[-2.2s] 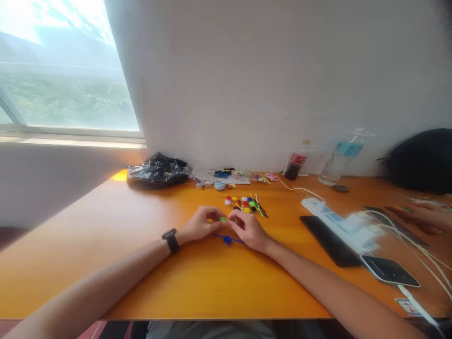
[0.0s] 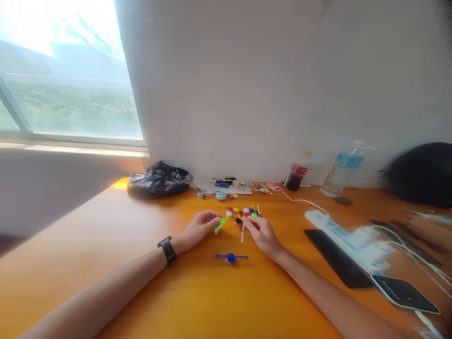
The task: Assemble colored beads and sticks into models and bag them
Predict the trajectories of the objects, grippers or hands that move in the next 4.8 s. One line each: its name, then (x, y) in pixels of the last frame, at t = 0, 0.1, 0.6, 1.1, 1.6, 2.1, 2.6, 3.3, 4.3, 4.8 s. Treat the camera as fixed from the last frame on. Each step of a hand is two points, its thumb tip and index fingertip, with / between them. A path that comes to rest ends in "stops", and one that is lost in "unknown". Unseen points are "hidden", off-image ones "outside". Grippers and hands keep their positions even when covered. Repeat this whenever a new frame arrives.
green bead and yellow-green stick model: (221, 223) (221, 220) (221, 221) (223, 222) (225, 248) (212, 229) (202, 215) stops
blue bead and stick model: (231, 258) (231, 258) (231, 258) (231, 258) (232, 256) (213, 239) (197, 224) stops
white plastic stick: (242, 233) (243, 232) (243, 232) (243, 233) (244, 232) (242, 233) (242, 236) (239, 236) (235, 229) (230, 223)
left hand: (225, 219)/(222, 224) (224, 218)/(222, 223) (222, 217)/(222, 218) (227, 227)/(226, 226) (235, 270)/(238, 254) (208, 234)/(216, 233) (223, 248)/(236, 247) (228, 247)/(237, 240) (230, 246)/(230, 240) (219, 222)/(216, 228)
right hand: (243, 218)/(245, 234) (243, 219)/(244, 227) (248, 224)/(245, 227) (247, 225)/(243, 225) (247, 225)/(244, 225) (246, 226)/(245, 230) (243, 230)/(245, 233) (243, 234)/(242, 236) (239, 230)/(238, 234) (239, 226)/(237, 223)

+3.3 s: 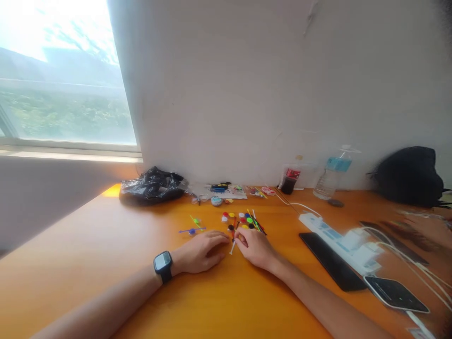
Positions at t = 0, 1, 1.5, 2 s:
white plastic stick: (234, 242) (230, 235) (225, 229) (231, 229)
left hand: (224, 254)/(233, 247) (225, 253)/(226, 246) (214, 228)/(211, 235) (222, 247)/(220, 250)
right hand: (239, 239)/(238, 242) (234, 236)/(233, 240) (234, 232)/(232, 229) (230, 234)/(228, 241)

